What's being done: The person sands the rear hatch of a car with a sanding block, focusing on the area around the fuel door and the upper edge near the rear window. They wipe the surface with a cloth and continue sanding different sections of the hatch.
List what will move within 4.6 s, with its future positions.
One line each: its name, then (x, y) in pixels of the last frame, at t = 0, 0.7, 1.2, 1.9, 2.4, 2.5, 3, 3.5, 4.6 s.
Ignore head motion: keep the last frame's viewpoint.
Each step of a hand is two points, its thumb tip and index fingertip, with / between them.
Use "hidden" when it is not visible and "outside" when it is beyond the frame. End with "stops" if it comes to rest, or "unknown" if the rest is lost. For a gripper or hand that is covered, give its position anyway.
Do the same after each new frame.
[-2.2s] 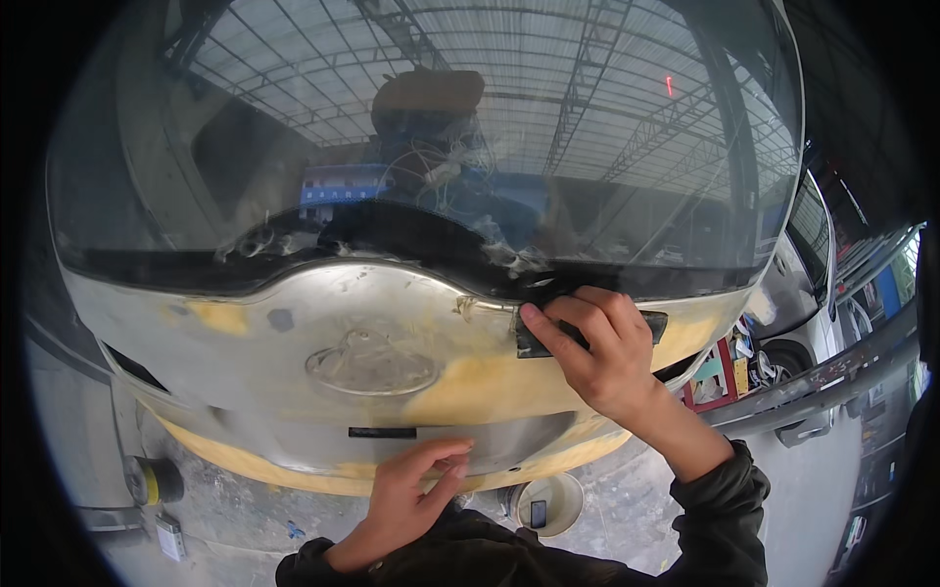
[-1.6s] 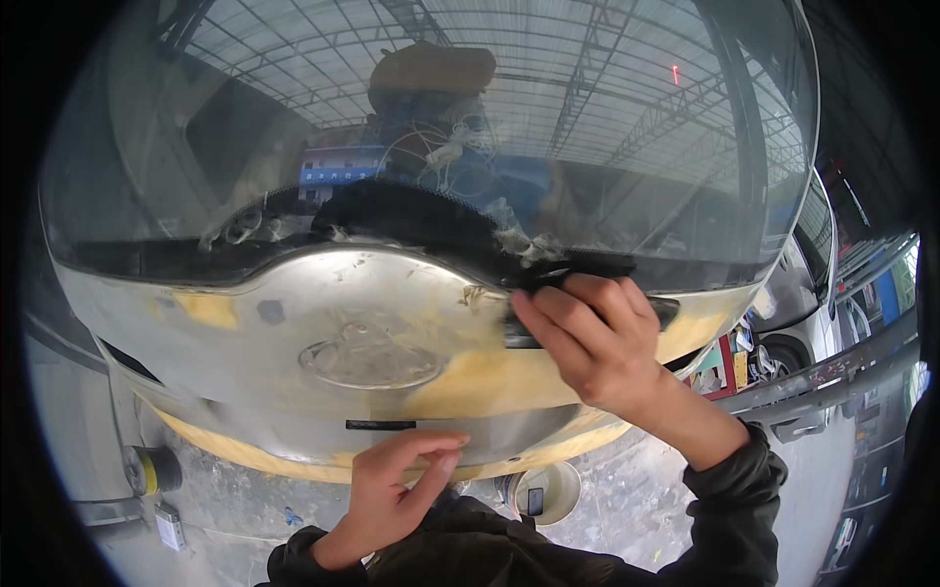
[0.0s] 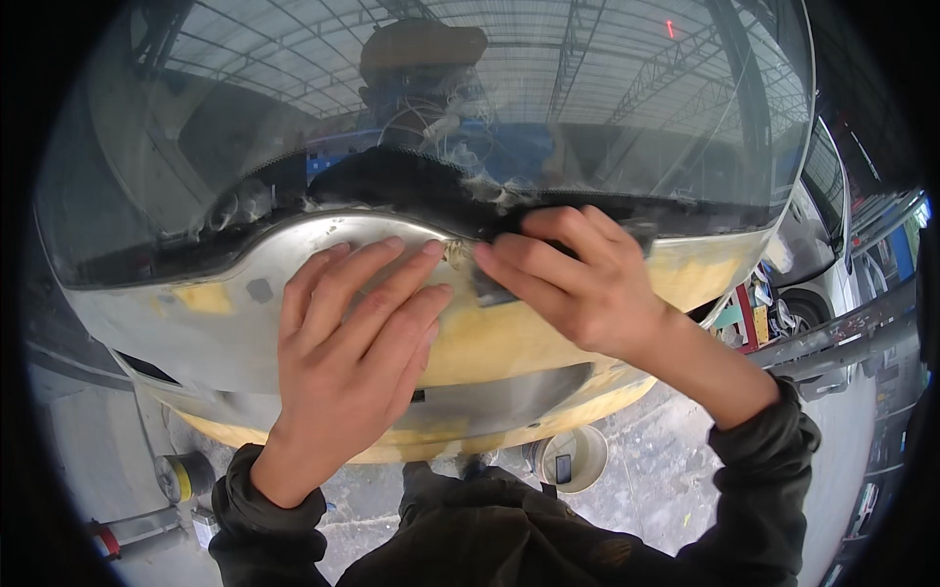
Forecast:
black folded sandpaper: (562, 267) (560, 262) (622, 355) (564, 272) (567, 269) (583, 272) (577, 273) (650, 315) (596, 390)
left hand: (407, 324)/(418, 297) (412, 302)/(425, 269) (466, 307)/(482, 304) (416, 312)/(421, 311) (418, 310)/(422, 309) (419, 308)/(418, 314) (408, 302)/(410, 301) (502, 321)/(513, 305) (585, 419)/(578, 392)
right hand: (534, 283)/(501, 247) (536, 295)/(500, 253) (624, 376)/(615, 335) (535, 287)/(513, 250) (549, 283)/(518, 249) (549, 284)/(521, 250) (545, 283)/(521, 249) (646, 325)/(639, 296) (604, 400)/(593, 356)

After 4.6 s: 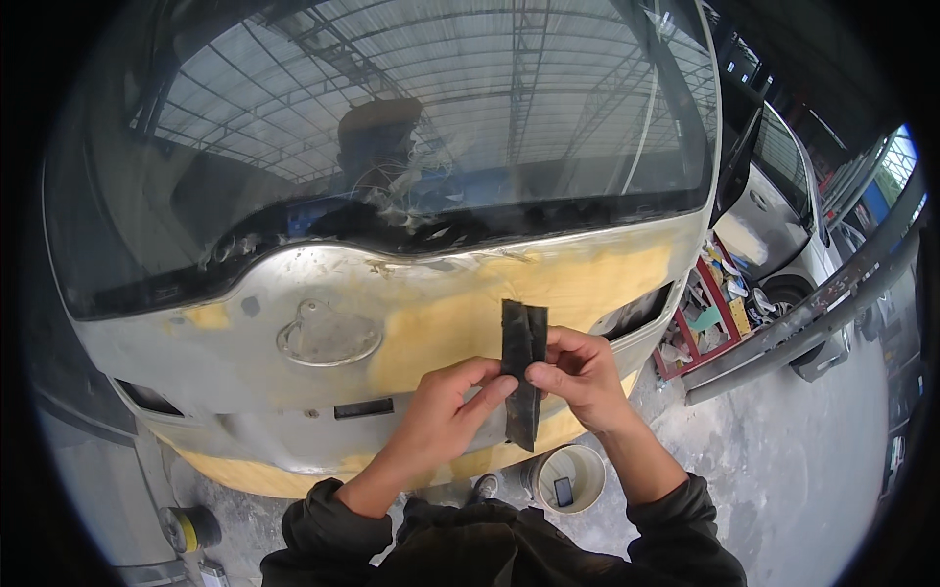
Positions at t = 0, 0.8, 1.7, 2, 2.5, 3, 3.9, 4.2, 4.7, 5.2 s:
black folded sandpaper: (523, 370) (510, 362) (490, 282) (487, 276) (484, 276) (475, 279) (502, 270) (435, 324) (432, 368) (434, 285)
left hand: (518, 397)/(511, 377) (490, 381)/(468, 331) (499, 417)/(479, 364) (472, 420)/(465, 385) (508, 418)/(508, 386) (496, 413)/(496, 377) (355, 359)/(351, 334) (383, 356)/(375, 326) (395, 375)/(388, 371) (354, 377)/(352, 359)
right hand: (527, 374)/(514, 340) (516, 356)/(506, 337) (485, 302)/(449, 272) (491, 286)/(448, 261) (473, 297)/(429, 263) (465, 292)/(434, 261) (473, 289)/(443, 257) (445, 332)/(418, 305) (419, 378)/(401, 359) (405, 291)/(387, 265)

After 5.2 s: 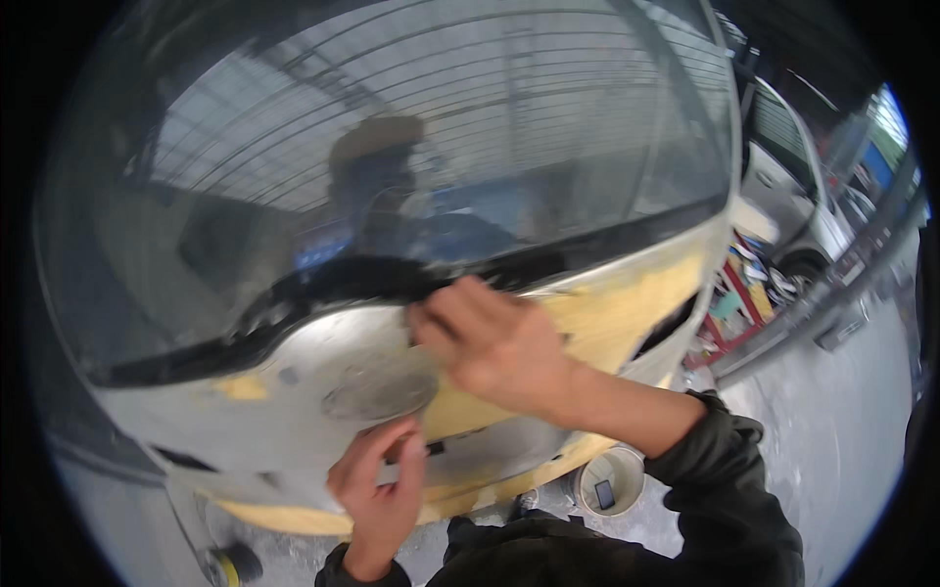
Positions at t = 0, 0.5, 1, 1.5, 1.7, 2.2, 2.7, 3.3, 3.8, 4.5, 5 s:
black folded sandpaper: (477, 335) (666, 268) (639, 274) (707, 235) (741, 221) (744, 219) (729, 227) (644, 278) (702, 235) (785, 222) (727, 240)
left hand: (403, 436)/(399, 419) (480, 395)/(482, 385) (520, 325)/(531, 305) (489, 343)/(508, 323) (487, 346)/(508, 322) (483, 348)/(502, 324) (486, 342)/(501, 316) (491, 334)/(500, 316) (466, 343)/(472, 324) (474, 343)/(480, 324) (462, 344)/(469, 322)
right hand: (446, 343)/(425, 321) (640, 277)/(638, 269) (600, 292)/(604, 281) (705, 234)/(697, 225) (739, 231)/(730, 217) (732, 224)/(724, 209) (705, 220)/(708, 221) (589, 283)/(598, 279) (687, 242)/(683, 229) (753, 219)/(749, 209) (719, 210)/(721, 218)

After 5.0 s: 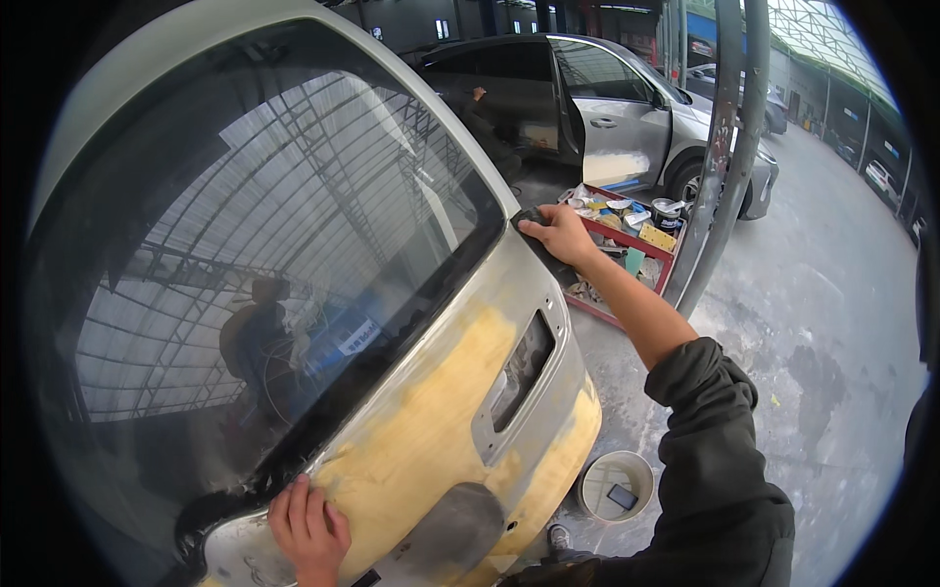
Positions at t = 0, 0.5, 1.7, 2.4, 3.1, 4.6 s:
black folded sandpaper: (546, 247) (527, 251) (456, 332) (473, 426) (471, 353) (369, 465)
left hand: (321, 507)/(312, 492) (319, 511)/(309, 496) (324, 504)/(317, 491) (323, 498)/(318, 486) (321, 503)/(318, 491) (284, 546)/(278, 529)
right hand: (518, 225)/(528, 229) (502, 216)/(514, 216) (460, 284)/(471, 286) (429, 381)/(428, 383) (433, 367)/(420, 354) (336, 485)/(315, 474)

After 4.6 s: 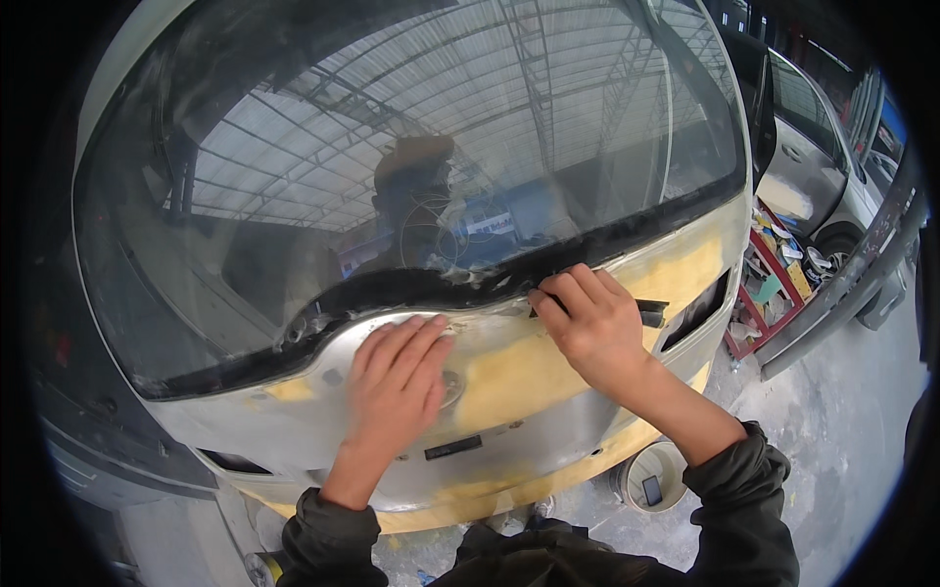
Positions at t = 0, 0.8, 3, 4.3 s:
black folded sandpaper: (602, 310) (539, 340) (300, 385) (196, 407)
left hand: (433, 368)/(445, 344) (338, 400)/(340, 382) (200, 416)/(194, 409) (178, 424)/(176, 416)
right hand: (547, 320)/(537, 299) (498, 322)/(474, 308) (310, 397)/(273, 374) (202, 409)/(184, 397)

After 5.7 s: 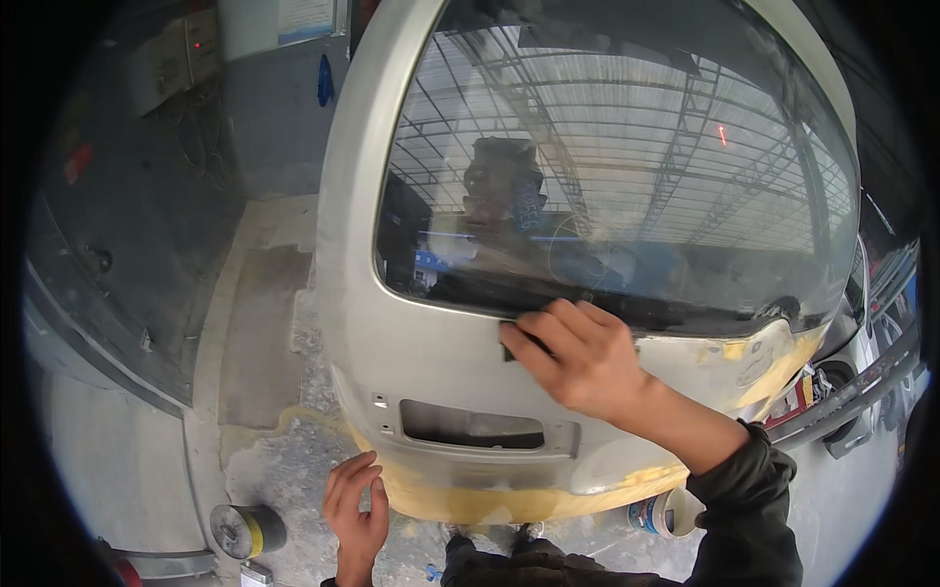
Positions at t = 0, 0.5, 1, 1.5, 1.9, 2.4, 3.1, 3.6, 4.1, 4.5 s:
black folded sandpaper: (558, 343) (564, 362) (666, 443) (631, 433) (625, 443) (600, 421) (685, 345) (768, 355) (762, 361) (762, 361)
left hand: (379, 482)/(378, 471) (405, 477)/(404, 464) (627, 459)/(646, 449) (619, 451)/(615, 436) (601, 441)/(595, 428) (533, 433)/(531, 421) (546, 416)/(541, 398) (585, 427)/(581, 412) (587, 418)/(587, 405) (610, 417)/(610, 404)
right hand: (545, 353)/(525, 328) (512, 379)/(519, 361) (651, 412)/(646, 396) (638, 431)/(635, 403) (613, 447)/(612, 432) (578, 418)/(570, 406) (649, 367)/(656, 354) (742, 348)/(746, 345) (734, 354)/(738, 352) (725, 357)/(731, 355)

